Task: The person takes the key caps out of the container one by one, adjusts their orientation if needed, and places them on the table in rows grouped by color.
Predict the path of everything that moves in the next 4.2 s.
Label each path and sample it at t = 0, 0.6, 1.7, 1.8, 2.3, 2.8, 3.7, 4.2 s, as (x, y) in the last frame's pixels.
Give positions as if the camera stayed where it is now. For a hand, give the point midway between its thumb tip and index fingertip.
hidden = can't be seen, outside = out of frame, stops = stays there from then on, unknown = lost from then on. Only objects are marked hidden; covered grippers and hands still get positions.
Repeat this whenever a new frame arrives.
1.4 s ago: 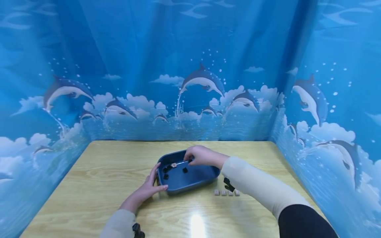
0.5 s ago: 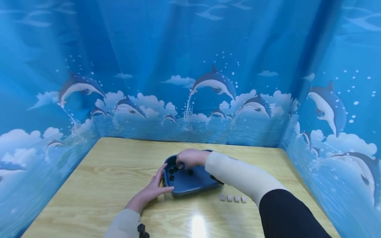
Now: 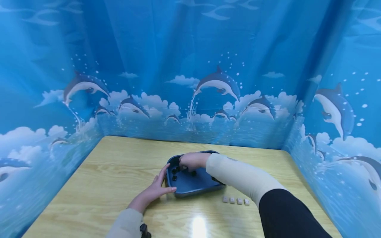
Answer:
white key cap: (185, 168) (188, 169) (209, 173) (213, 173) (229, 179) (249, 185) (258, 199) (256, 201)
right hand: (184, 171) (185, 171) (208, 174) (211, 175) (227, 179) (247, 186) (257, 200) (254, 202)

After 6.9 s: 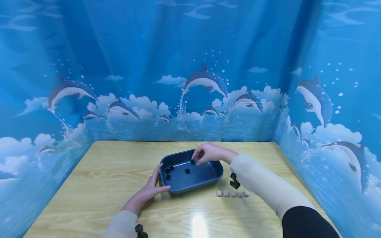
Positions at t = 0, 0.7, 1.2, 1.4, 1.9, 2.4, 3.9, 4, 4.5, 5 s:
black key cap: (187, 171) (187, 171) (187, 172) (187, 172) (189, 172) (195, 170) (226, 183) (226, 186) (223, 195) (220, 200)
right hand: (194, 162) (186, 171) (186, 174) (186, 174) (188, 173) (194, 173) (226, 185) (227, 188) (224, 197) (220, 202)

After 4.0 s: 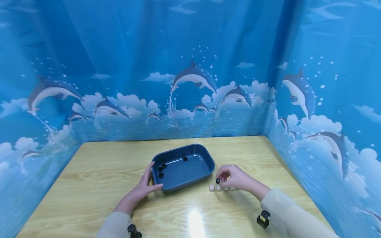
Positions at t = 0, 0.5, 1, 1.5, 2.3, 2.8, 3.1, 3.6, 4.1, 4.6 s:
black key cap: (218, 180) (215, 190) (212, 195) stops
right hand: (219, 182) (217, 192) (212, 197) (212, 197) (211, 184) (198, 170) (190, 164) (184, 160) (183, 160) (183, 163)

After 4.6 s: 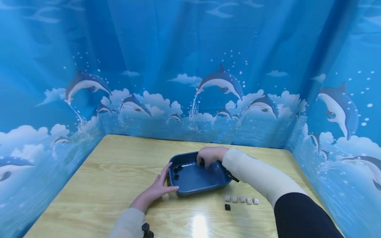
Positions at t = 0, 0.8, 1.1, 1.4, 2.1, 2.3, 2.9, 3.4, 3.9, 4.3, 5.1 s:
black key cap: (202, 164) (203, 165) (203, 165) (206, 165) (220, 166) (223, 167) (235, 173) (238, 187) (238, 200) (237, 204) (237, 208)
right hand: (200, 167) (202, 169) (202, 167) (206, 167) (219, 167) (221, 168) (233, 175) (238, 188) (238, 201) (236, 206) (236, 209)

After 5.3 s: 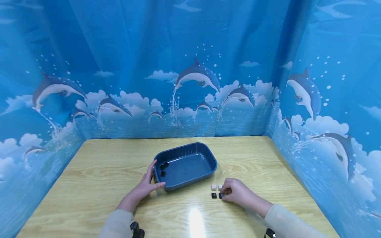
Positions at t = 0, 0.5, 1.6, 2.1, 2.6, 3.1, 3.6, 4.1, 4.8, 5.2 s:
black key cap: (163, 174) (163, 174) (163, 174) (163, 174) (163, 174) (163, 174) (163, 173) (163, 173) (167, 171) (172, 168)
right hand: (220, 197) (218, 186) (183, 165) (171, 165) (162, 170) (162, 174) (162, 176) (163, 176) (167, 174) (170, 171)

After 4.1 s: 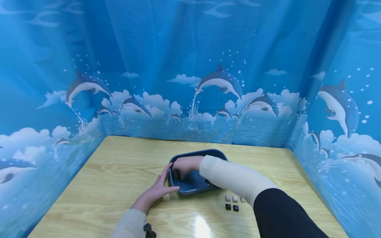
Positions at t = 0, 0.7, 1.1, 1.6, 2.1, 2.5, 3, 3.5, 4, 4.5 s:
black key cap: (178, 176) (182, 174) (187, 172) (197, 171) (209, 175) (218, 183) (232, 191) (242, 197) (245, 206) (246, 209)
right hand: (178, 180) (182, 177) (185, 175) (195, 175) (208, 179) (214, 186) (230, 193) (242, 199) (245, 206) (245, 209)

